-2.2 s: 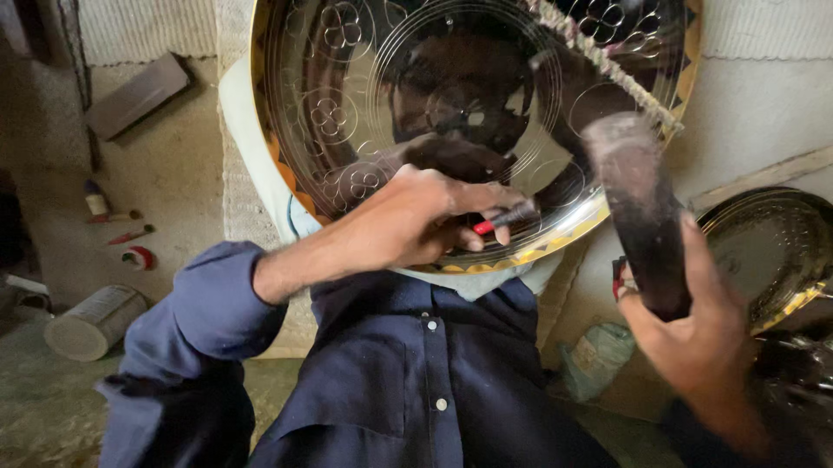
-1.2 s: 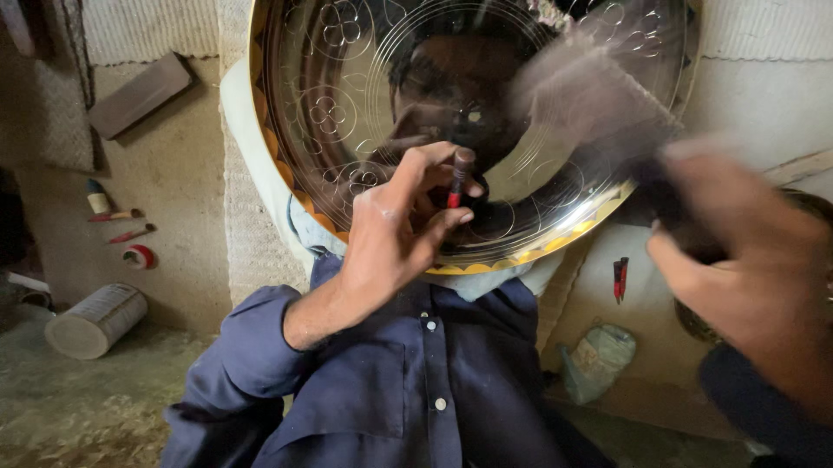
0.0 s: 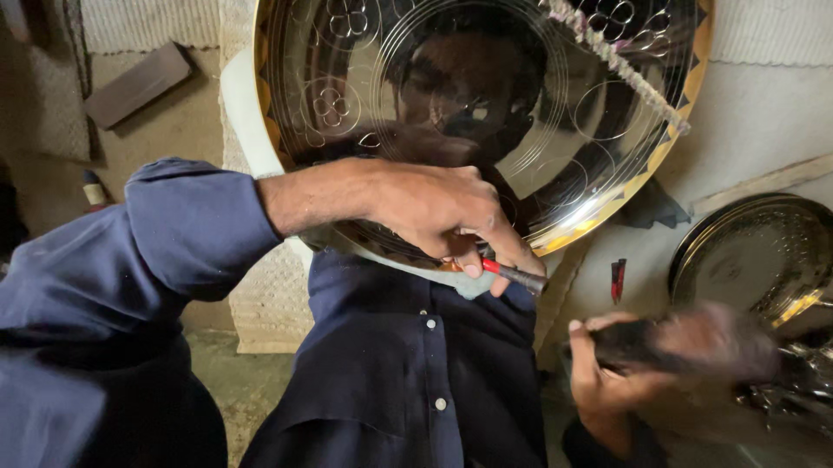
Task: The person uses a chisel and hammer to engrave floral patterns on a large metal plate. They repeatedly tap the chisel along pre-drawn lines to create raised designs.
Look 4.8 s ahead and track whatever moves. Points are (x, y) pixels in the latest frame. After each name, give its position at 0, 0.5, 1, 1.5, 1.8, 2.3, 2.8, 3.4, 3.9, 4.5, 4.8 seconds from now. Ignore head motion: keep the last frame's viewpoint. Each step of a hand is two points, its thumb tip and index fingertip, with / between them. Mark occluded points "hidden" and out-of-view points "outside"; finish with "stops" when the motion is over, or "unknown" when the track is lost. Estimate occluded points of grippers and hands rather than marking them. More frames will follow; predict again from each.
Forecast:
small metal chisel with red band: (505, 272) (526, 239) (514, 265) (516, 238) (511, 225) (446, 177) (439, 181) (423, 168) (415, 141) (444, 149) (449, 153)
dark wooden block mallet: (677, 344) (622, 295) (716, 382) (656, 281) (677, 255) (600, 228) (693, 137) (568, 165) (626, 118) (633, 110) (635, 106)
left hand: (466, 276)/(546, 277) (486, 246)/(557, 222) (483, 267)/(549, 274) (459, 238)/(551, 223) (465, 229)/(543, 207) (459, 204)/(448, 145) (454, 204)/(435, 151) (452, 187)/(439, 128) (443, 152)/(404, 113) (460, 167)/(440, 119) (464, 170)/(445, 122)
right hand: (585, 325)/(661, 319) (568, 315)/(644, 293) (599, 331)/(705, 357) (585, 309)/(672, 275) (603, 305)/(707, 264) (613, 266)/(640, 228) (645, 220)/(650, 188) (639, 240)/(614, 140) (654, 206)/(686, 112) (693, 215)/(723, 109) (692, 219)/(695, 128)

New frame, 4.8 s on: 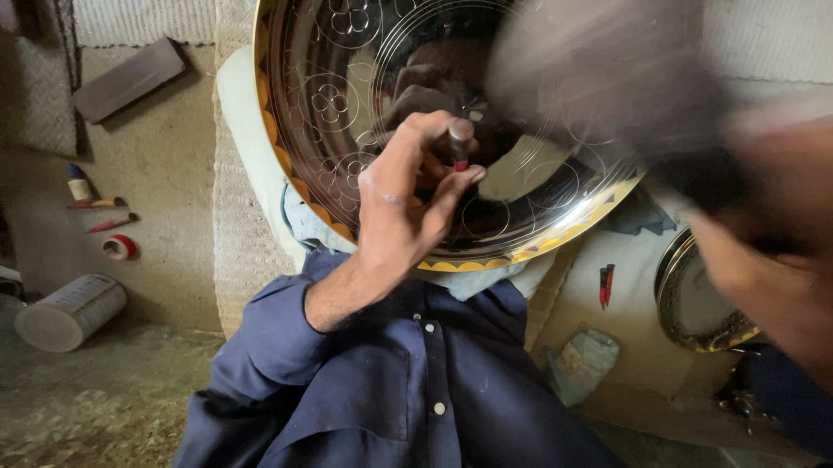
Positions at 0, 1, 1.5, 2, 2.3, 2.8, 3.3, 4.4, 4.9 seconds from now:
small metal chisel with red band: (461, 152) (487, 161) (506, 171) (512, 177) (520, 181) (500, 162) (516, 175) (446, 169) (451, 172)
dark wooden block mallet: (644, 110) (724, 125) (621, 171) (743, 151) (619, 157) (651, 168) (651, 161) (576, 117) (606, 106)
left hand: (474, 170)/(459, 122) (485, 173)/(500, 128) (468, 183)/(520, 136) (487, 188)/(534, 143) (476, 199)/(538, 147) (472, 176)/(518, 136) (467, 190)/(532, 137) (462, 178)/(439, 142) (466, 182)/(448, 151)
right hand: (695, 222)/(705, 134) (697, 233)/(721, 152) (663, 239)/(678, 149) (664, 232)/(721, 157) (652, 230)/(691, 178) (666, 223)/(717, 156) (671, 223)/(692, 197) (707, 193)/(672, 103) (688, 210)/(652, 115)

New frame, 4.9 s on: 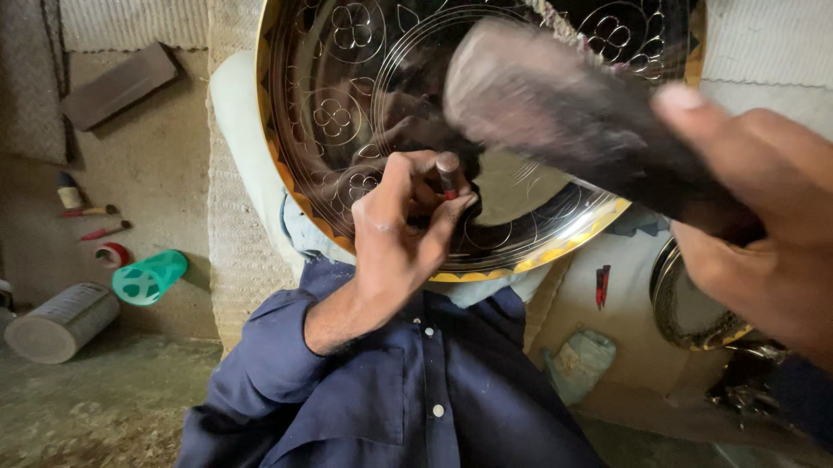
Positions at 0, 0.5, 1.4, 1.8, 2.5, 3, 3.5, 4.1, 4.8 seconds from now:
small metal chisel with red band: (448, 183) (198, 154) hidden hidden hidden hidden hidden (268, 166) (445, 188)
dark wooden block mallet: (599, 130) (655, 251) (604, 333) (604, 333) (604, 333) (604, 333) (604, 333) (555, 284) (660, 306)
large engraved metal plate with gold rim: (478, 88) (478, 88) (511, 81) (506, 81) (501, 81) (494, 79) (482, 84) (487, 101) (487, 101)
left hand: (463, 193)/(444, 162) (245, 133)/(163, 124) outside outside outside outside outside (292, 185)/(262, 156) (454, 210)/(454, 168)
right hand: (681, 219)/(644, 128) (620, 244)/(642, 224) (660, 145)/(667, 184) (606, 202)/(592, 233) (564, 227)/(545, 247) (550, 233)/(529, 250) (548, 238)/(532, 247) (552, 293)/(556, 257) (564, 267)/(607, 247)

